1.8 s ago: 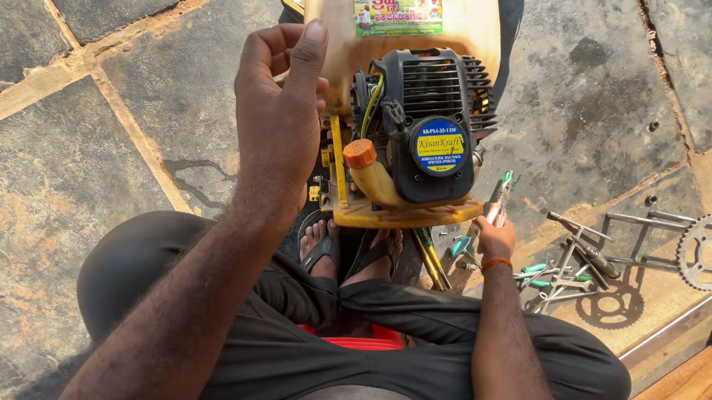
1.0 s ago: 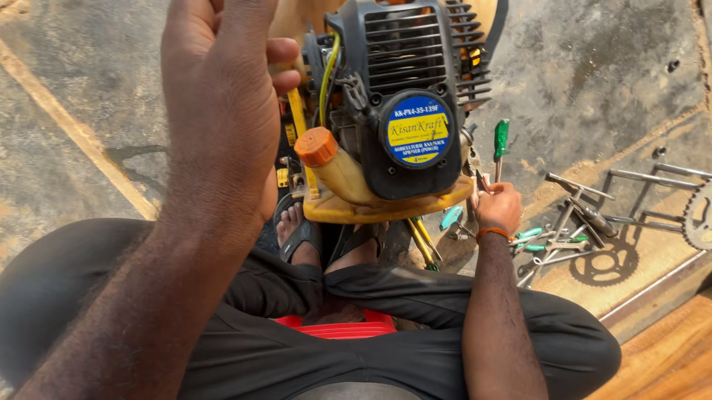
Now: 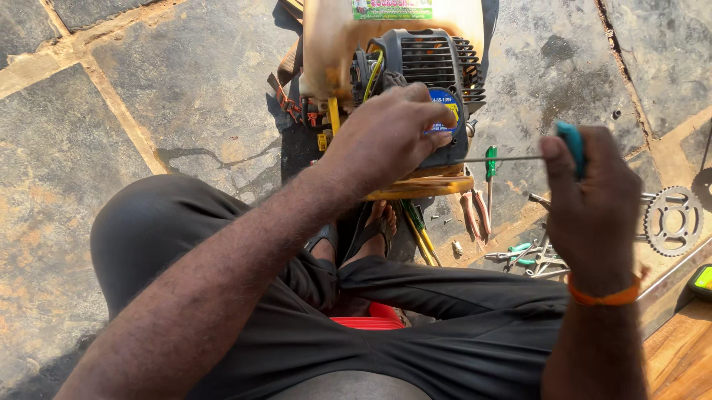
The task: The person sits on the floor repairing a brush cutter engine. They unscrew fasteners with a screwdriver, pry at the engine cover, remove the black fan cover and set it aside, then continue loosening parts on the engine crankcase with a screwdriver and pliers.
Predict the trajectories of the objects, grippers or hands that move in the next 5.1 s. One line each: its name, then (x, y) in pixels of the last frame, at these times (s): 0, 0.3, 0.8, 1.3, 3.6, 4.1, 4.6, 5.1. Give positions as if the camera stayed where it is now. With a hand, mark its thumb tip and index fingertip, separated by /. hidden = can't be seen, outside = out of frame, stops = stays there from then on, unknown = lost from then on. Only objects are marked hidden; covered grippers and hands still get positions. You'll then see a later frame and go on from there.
teal T-handle hex key: (551, 153) (479, 124) (468, 115) (446, 133) hidden (472, 114) (461, 132) (458, 125)
left hand: (449, 139)/(448, 124) (436, 146)/(443, 128) (429, 126)/(422, 115) (423, 87)/(414, 81) (444, 127)/(466, 100) (451, 138)/(454, 124) (442, 147)/(447, 131) (445, 143)/(443, 125)
right hand: (545, 143)/(556, 159) (463, 116)/(481, 118) (453, 116)/(471, 99) (433, 149)/(435, 130) unknown

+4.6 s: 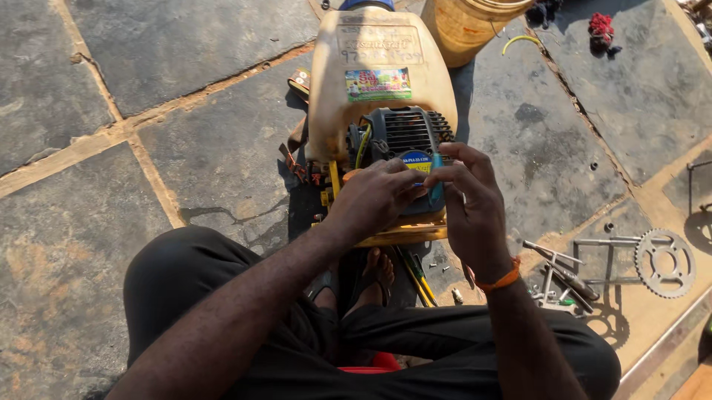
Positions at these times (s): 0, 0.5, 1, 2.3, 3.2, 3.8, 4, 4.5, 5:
teal T-handle hex key: (434, 181) (431, 176) (432, 177) (425, 166) (426, 186) (435, 175) (433, 173) (434, 173) (439, 176)
right hand: (446, 182)/(431, 177) (442, 186)/(434, 164) (444, 184)/(446, 173) (431, 193)/(439, 154) (438, 192)/(430, 174) (443, 188)/(429, 180) (432, 194)/(432, 166) (448, 177)/(441, 179) (453, 176)/(440, 171)

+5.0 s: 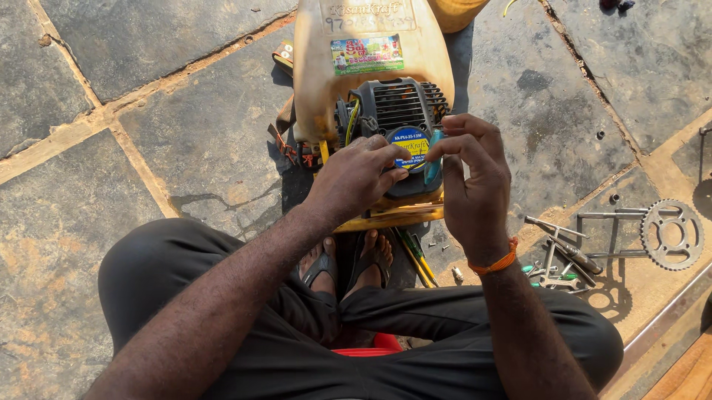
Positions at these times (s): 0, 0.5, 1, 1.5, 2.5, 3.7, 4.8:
teal T-handle hex key: (431, 156) (409, 163) (414, 165) (422, 165) (430, 156) (429, 150) (419, 161)
left hand: (406, 176)/(406, 158) (405, 178)/(404, 164) (405, 178)/(404, 164) (406, 181)/(400, 171) (407, 180)/(405, 168) (405, 184)/(400, 166) (390, 160)/(381, 149)
right hand: (445, 155)/(431, 151) (431, 164)/(413, 151) (430, 169)/(418, 154) (427, 165)/(415, 159) (440, 161)/(423, 153) (430, 165)/(439, 138) (406, 171)/(401, 155)

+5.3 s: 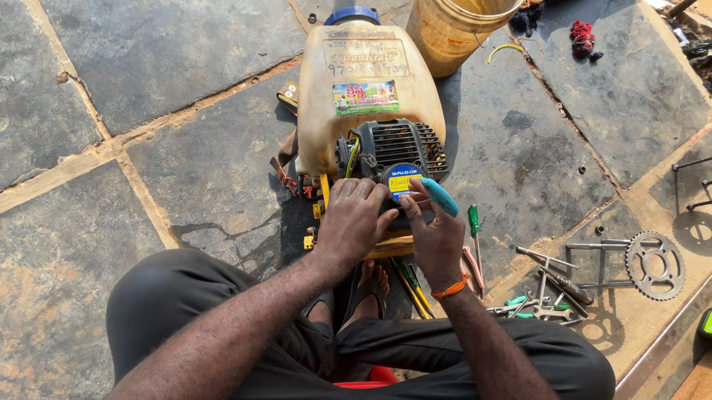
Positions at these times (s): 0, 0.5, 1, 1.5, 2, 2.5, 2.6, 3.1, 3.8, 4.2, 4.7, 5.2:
teal T-handle hex key: (436, 197) (417, 202) (418, 202) (485, 178) (439, 189) (435, 190) (434, 191) (434, 193) (475, 159) (496, 149) (436, 178) (438, 175)
left hand: (396, 214)/(383, 195) (398, 215)/(383, 200) (399, 213)/(385, 200) (404, 212)/(392, 202) (372, 157)/(359, 159) (374, 160)/(360, 161) (373, 160)/(360, 161) (377, 160)/(366, 161) (389, 184)/(389, 199) (373, 164)/(361, 175) (382, 158)/(357, 179) (384, 156)/(361, 180)
right hand: (405, 201)/(412, 187) (403, 209)/(404, 180) (404, 211)/(404, 184) (461, 191)/(453, 185) (423, 210)/(433, 207) (422, 211)/(432, 207) (422, 209)/(429, 206) (426, 207)/(433, 206) (460, 166)/(455, 166) (478, 159)/(471, 161) (433, 192)/(441, 183) (432, 190)/(431, 179)

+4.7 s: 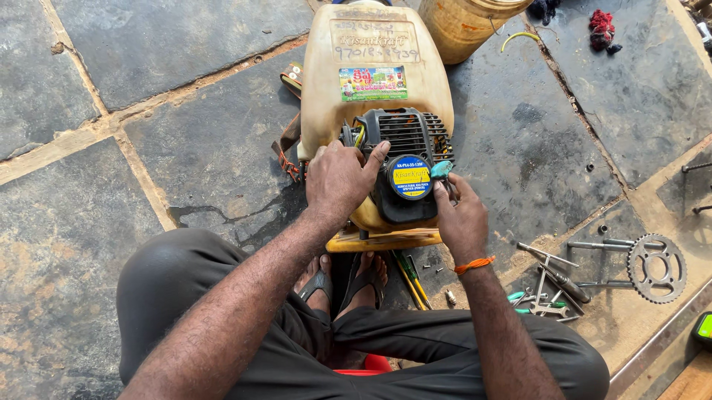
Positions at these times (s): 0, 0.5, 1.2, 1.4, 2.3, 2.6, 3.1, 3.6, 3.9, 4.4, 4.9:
teal T-handle hex key: (442, 171) (444, 168) (441, 167) (443, 168) (446, 254) stops
green-handled screwdriver with yellow shaft: (413, 278) (413, 278) (413, 278) (413, 278) (413, 278) (413, 278) (413, 278) (413, 278) (405, 265) (490, 222) (547, 144)
left hand: (387, 148)/(360, 169) (390, 146)/(365, 170) (389, 146)/(366, 172) (388, 148)/(364, 175) (363, 181)/(370, 172) (409, 255)/(419, 252) (444, 263)/(433, 250) (205, 249)/(179, 241) (214, 228)/(188, 227) (291, 200)/(266, 173) (487, 166)/(487, 143)
right hand: (438, 185)/(447, 176) (437, 184)/(437, 171) (438, 187)/(439, 174) (437, 190)/(438, 176) (446, 259)/(448, 256) (443, 249)/(440, 251) (415, 265)/(417, 266) (439, 263)/(437, 261) (407, 268)/(411, 262) (483, 230)/(495, 228) (535, 145)/(602, 110)

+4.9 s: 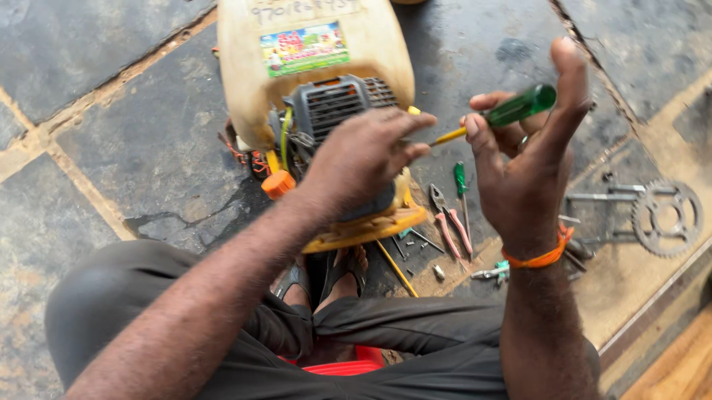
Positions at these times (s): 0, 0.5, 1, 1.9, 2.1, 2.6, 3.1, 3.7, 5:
green-handled screwdriver with yellow shaft: (492, 118) (447, 112) (448, 127) (461, 130) (460, 129) (457, 131) (439, 129) (428, 127) (420, 132)
left hand: (431, 147)/(431, 115) (402, 140)/(406, 120) (400, 140)/(399, 121) (400, 145)/(396, 126) (400, 145)/(396, 125) (401, 146)/(394, 126) (399, 147)/(395, 129) (406, 203)/(393, 133) (410, 148)/(421, 109)
right hand: (478, 119)/(556, 63) (438, 110)/(480, 65) (437, 126)/(487, 99) (453, 127)/(504, 103) (449, 128)/(501, 104) (445, 125)/(496, 105) (484, 98)/(466, 120) (477, 72)/(455, 127) (424, 144)/(414, 123)

